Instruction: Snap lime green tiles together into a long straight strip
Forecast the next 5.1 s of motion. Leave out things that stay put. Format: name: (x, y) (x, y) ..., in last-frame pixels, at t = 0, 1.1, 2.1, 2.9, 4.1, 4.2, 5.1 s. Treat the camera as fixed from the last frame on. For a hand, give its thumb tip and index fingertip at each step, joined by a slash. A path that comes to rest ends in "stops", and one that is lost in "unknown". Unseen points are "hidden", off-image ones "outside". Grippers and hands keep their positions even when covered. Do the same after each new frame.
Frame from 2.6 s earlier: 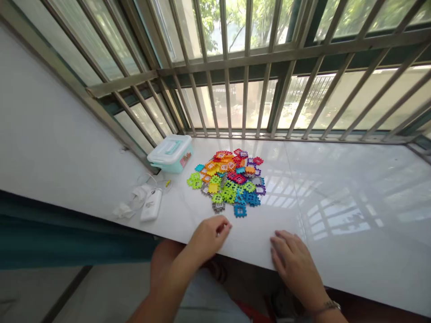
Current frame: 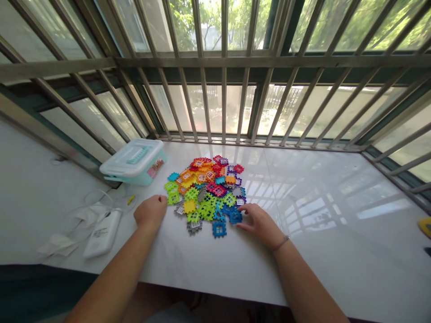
blue square tile: (235, 217) (265, 191) stops
blue square tile: hidden (243, 192) (243, 192) (243, 192) (249, 200) (250, 201) (253, 208)
right hand: (238, 224)/(239, 211) (264, 203)/(262, 194) (260, 203)/(260, 192) (242, 217)/(239, 203) (248, 209)/(247, 206) (248, 209)/(249, 208) (247, 210)/(252, 207)

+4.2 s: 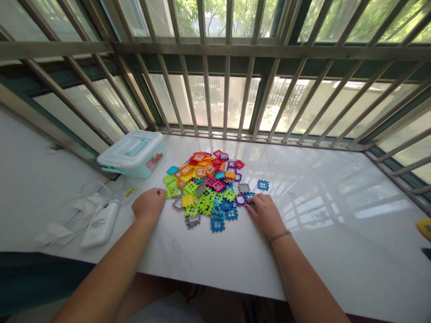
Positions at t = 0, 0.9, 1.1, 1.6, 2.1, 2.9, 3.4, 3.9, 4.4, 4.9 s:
blue square tile: (249, 196) (252, 204) (253, 206) (254, 206) (255, 205) (257, 201) stops
left hand: (159, 190)/(159, 197) (159, 190)/(159, 196) (160, 190)/(159, 196) (159, 190)/(159, 196) (160, 190)/(159, 196) (159, 190)/(159, 197) (159, 190)/(159, 197) (159, 190)/(159, 196) (164, 187)/(162, 196) (180, 193)/(175, 183)
right hand: (247, 205)/(248, 204) (246, 206)/(251, 203) (245, 205)/(246, 203) (247, 203)/(244, 204) (247, 205)/(248, 198) (257, 207)/(252, 194) (258, 205)/(257, 194) (254, 202)/(261, 193) stops

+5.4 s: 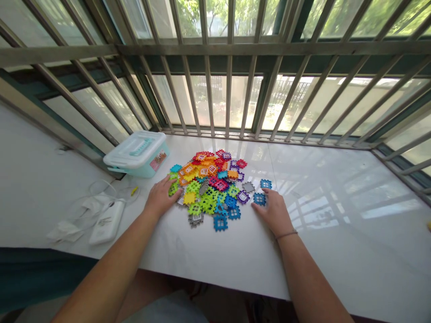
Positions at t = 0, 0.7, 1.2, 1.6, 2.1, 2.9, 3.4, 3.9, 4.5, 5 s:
blue square tile: (260, 199) (261, 199) (265, 191) (266, 183) stops
right hand: (255, 202)/(262, 189) (257, 202)/(264, 189) (262, 195)/(273, 187) (263, 185)/(274, 177) stops

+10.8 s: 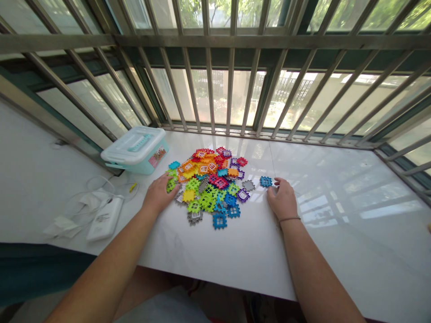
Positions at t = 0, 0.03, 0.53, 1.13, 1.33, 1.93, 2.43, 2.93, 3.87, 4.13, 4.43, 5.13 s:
blue square window tile: (220, 221) (220, 221) (220, 221) (220, 221) (220, 221) (220, 221) (220, 223) (220, 224) (222, 231) (232, 225) (238, 211) (238, 213)
blue square window tile: (234, 212) (234, 212) (234, 212) (234, 212) (234, 212) (234, 212) (234, 212) (241, 217) (251, 219) (255, 217) (258, 212) (262, 209)
left hand: (179, 185)/(174, 178) (179, 185)/(174, 178) (179, 185)/(174, 179) (179, 185)/(174, 178) (178, 185)/(172, 177) (206, 236)/(207, 229) (221, 230)/(217, 216) (220, 232)/(216, 217) (214, 233)/(219, 229) (230, 235)/(229, 224) (234, 219)/(237, 211) (236, 220)/(233, 217)
right hand: (270, 188)/(274, 179) (270, 188)/(274, 179) (281, 180)/(281, 176) (280, 219)/(279, 216) (257, 220)/(253, 217) (245, 222)/(241, 215) (242, 224)/(244, 223) (241, 225)/(249, 229) (257, 213)/(257, 209) (263, 211)/(263, 208) (268, 208)/(264, 203) (260, 214)/(263, 203)

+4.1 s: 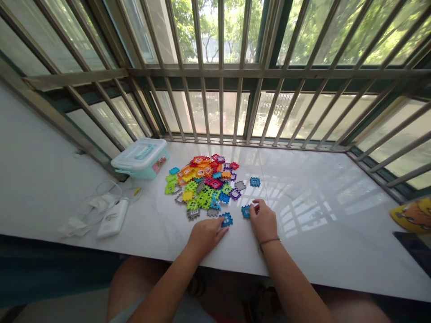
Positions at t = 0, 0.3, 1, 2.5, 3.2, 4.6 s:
blue square window tile: (226, 219) (231, 207) stops
blue square window tile: (246, 212) (249, 208) (252, 204) (256, 181) stops
left hand: (225, 228)/(224, 218) (228, 214)/(231, 208) (229, 215)/(227, 212) stops
right hand: (252, 205)/(253, 203) (255, 202)/(253, 199) (250, 209)/(252, 198) (253, 182)/(260, 175) stops

